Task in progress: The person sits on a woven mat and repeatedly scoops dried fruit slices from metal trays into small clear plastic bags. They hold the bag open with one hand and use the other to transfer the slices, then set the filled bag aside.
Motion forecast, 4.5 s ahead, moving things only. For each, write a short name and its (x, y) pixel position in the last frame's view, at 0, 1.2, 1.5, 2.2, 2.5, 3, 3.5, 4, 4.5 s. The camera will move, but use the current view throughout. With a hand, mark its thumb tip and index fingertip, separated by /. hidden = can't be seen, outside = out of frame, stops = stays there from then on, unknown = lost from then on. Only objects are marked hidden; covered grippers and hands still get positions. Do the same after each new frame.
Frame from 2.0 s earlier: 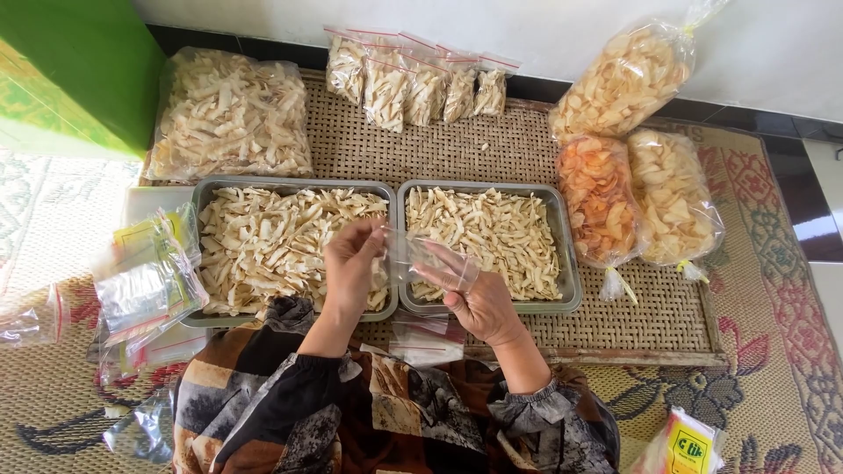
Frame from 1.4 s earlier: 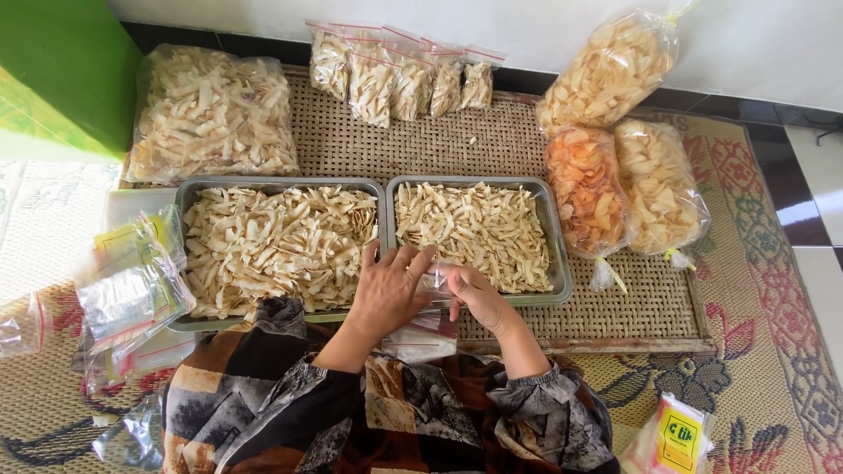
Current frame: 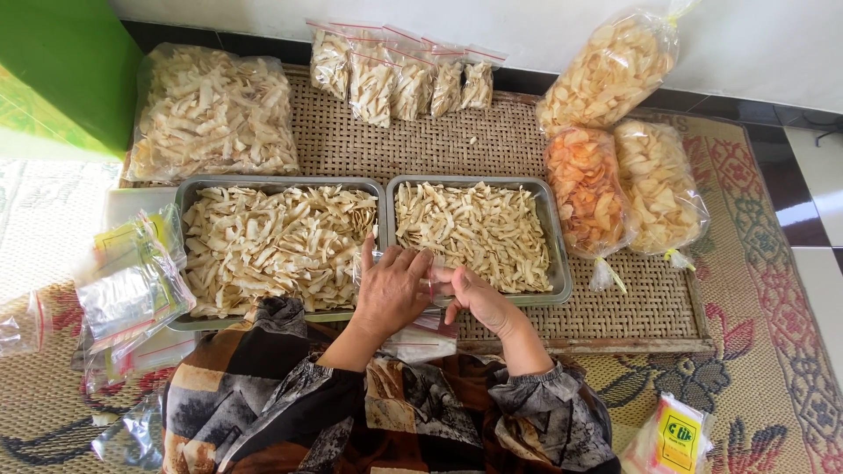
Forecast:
small clear zip bag: (408, 275) (411, 261) (411, 261) (415, 262) (413, 261) (413, 260) (410, 257) stops
pale dried slice: hidden hidden hidden hidden hidden (507, 234) (427, 260) hidden hidden
left hand: (422, 293)/(428, 256) (416, 282)/(407, 240) (418, 283)/(407, 242) (421, 284)/(410, 244) (418, 285)/(409, 242) (423, 281)/(413, 239) (417, 275)/(409, 232) (423, 268)/(410, 229) (418, 269)/(402, 227)
right hand: (456, 266)/(420, 270) (491, 263)/(508, 246) (502, 251)/(517, 241) (500, 249)/(509, 228) (496, 263)/(496, 255) (499, 238)/(501, 235) (432, 262)/(438, 254) (436, 254)/(431, 250) (479, 272)/(480, 267)

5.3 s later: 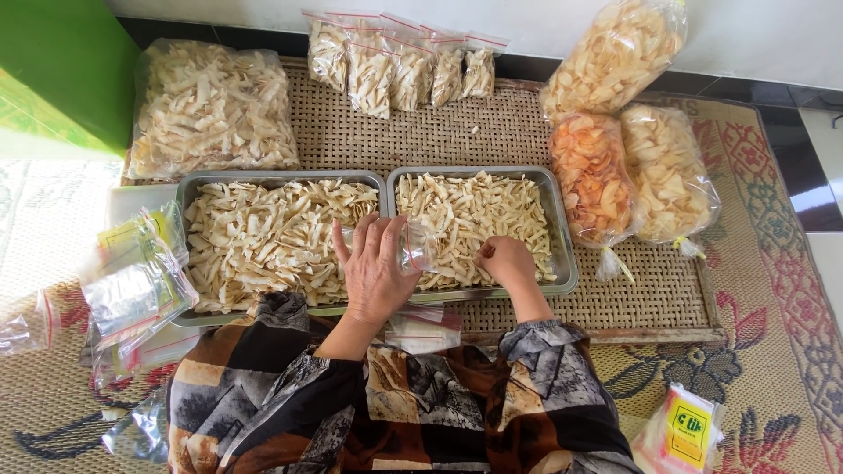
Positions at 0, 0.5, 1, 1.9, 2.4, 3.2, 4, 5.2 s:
pale dried slice: hidden hidden hidden hidden hidden (501, 241) (439, 246) hidden
left hand: (421, 257)/(402, 217) (421, 252)/(397, 216) (428, 265)/(411, 221) (420, 260)/(383, 210) (423, 263)/(401, 217) (423, 267)/(400, 218) (426, 261)/(403, 217) (424, 265)/(408, 221)
right hand: (477, 262)/(479, 259) (469, 241)/(465, 232) (431, 255)/(419, 253) (470, 262)/(471, 255) (448, 248)/(448, 240) (498, 249)/(500, 239) (457, 246)/(455, 244) (498, 255)/(503, 254)

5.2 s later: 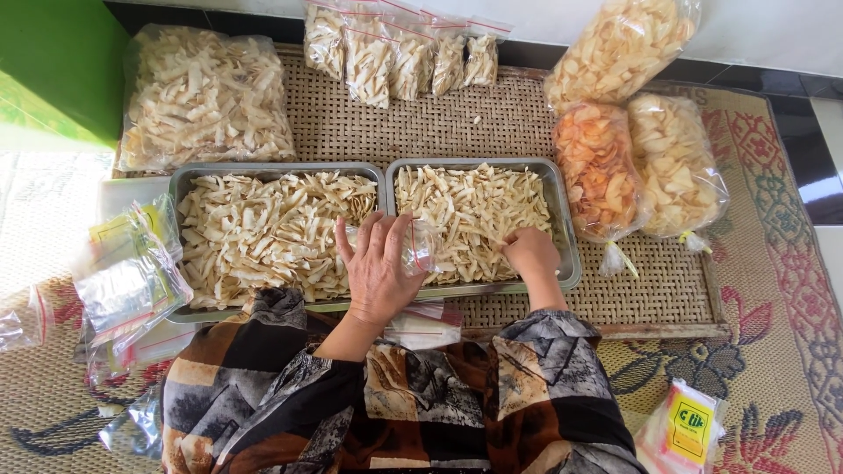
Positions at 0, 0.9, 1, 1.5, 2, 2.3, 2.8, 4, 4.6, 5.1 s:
right hand: (500, 248)/(505, 247) (424, 255)/(426, 252) (425, 255)/(418, 252) (438, 273)/(433, 237) (494, 245)/(495, 240) (493, 230)/(504, 213) (476, 244)/(476, 241) (434, 247)/(427, 241) (514, 235)/(516, 231) (502, 247)/(507, 237)

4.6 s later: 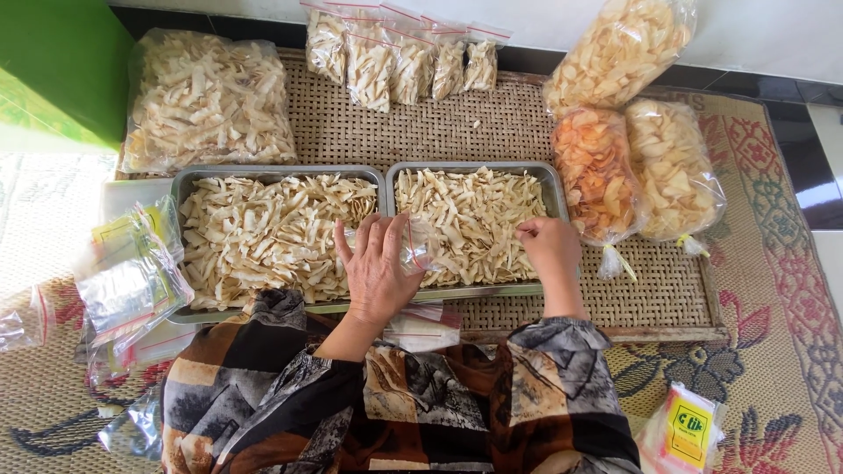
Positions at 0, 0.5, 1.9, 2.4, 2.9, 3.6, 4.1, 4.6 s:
right hand: (515, 239)/(517, 235) (503, 250)/(508, 240) (511, 268)/(517, 265) (506, 255)/(511, 256) (451, 251)/(448, 244) (445, 237)/(442, 231) (452, 227)/(446, 224) (513, 260)/(517, 255)

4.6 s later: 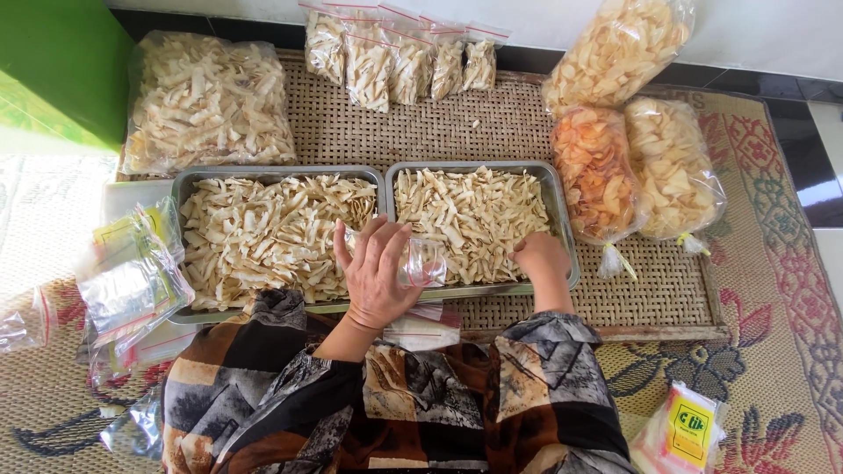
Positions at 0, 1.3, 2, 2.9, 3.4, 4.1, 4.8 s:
small clear zip bag: (408, 258) (407, 248) (408, 246) (438, 217) (435, 226) stops
pale dried slice: hidden (503, 240) (447, 239) hidden hidden hidden hidden
left hand: (434, 263)/(409, 225) (425, 260)/(404, 217) (424, 263)/(404, 219) (401, 227)/(362, 198) (397, 231)/(398, 228) (409, 236)/(398, 227) (403, 235)/(391, 236)
right hand: (511, 258)/(515, 253) (499, 243)/(500, 234) (463, 238)/(461, 232) (478, 219)/(467, 225) (485, 216)/(475, 220) (490, 212)/(479, 218) (480, 218)/(472, 225)

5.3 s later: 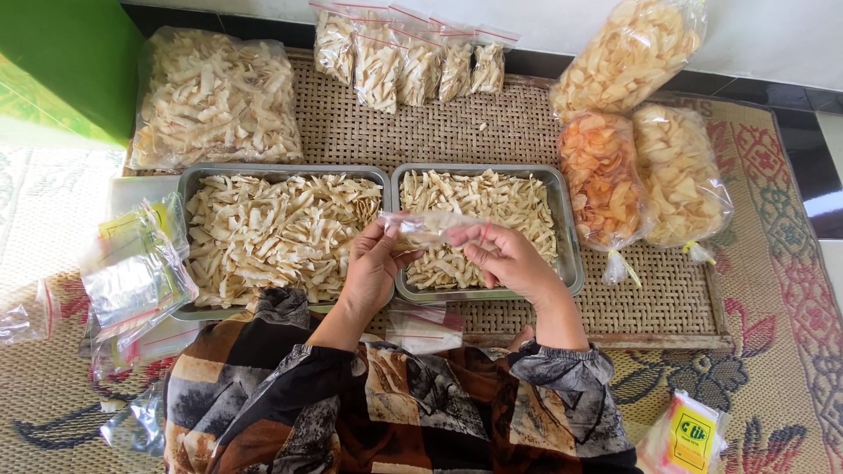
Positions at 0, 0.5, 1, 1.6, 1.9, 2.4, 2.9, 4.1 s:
small clear zip bag: (432, 228) (437, 241) (434, 233) (427, 213) (423, 214) (412, 211) (418, 214) (423, 215)
left hand: (394, 226)/(403, 216) (391, 220)/(396, 213) (364, 212)/(385, 203) (380, 226)/(392, 214) (377, 223)/(383, 214) (367, 226)/(373, 222) (370, 228)/(377, 222) (381, 229)/(388, 227)
right hand: (463, 244)/(453, 245) (479, 230)/(456, 215) (483, 220)/(457, 202) (458, 254)/(450, 220) (466, 239)/(460, 222) (481, 257)/(487, 233) (508, 240)/(504, 237) (458, 234)/(460, 230)

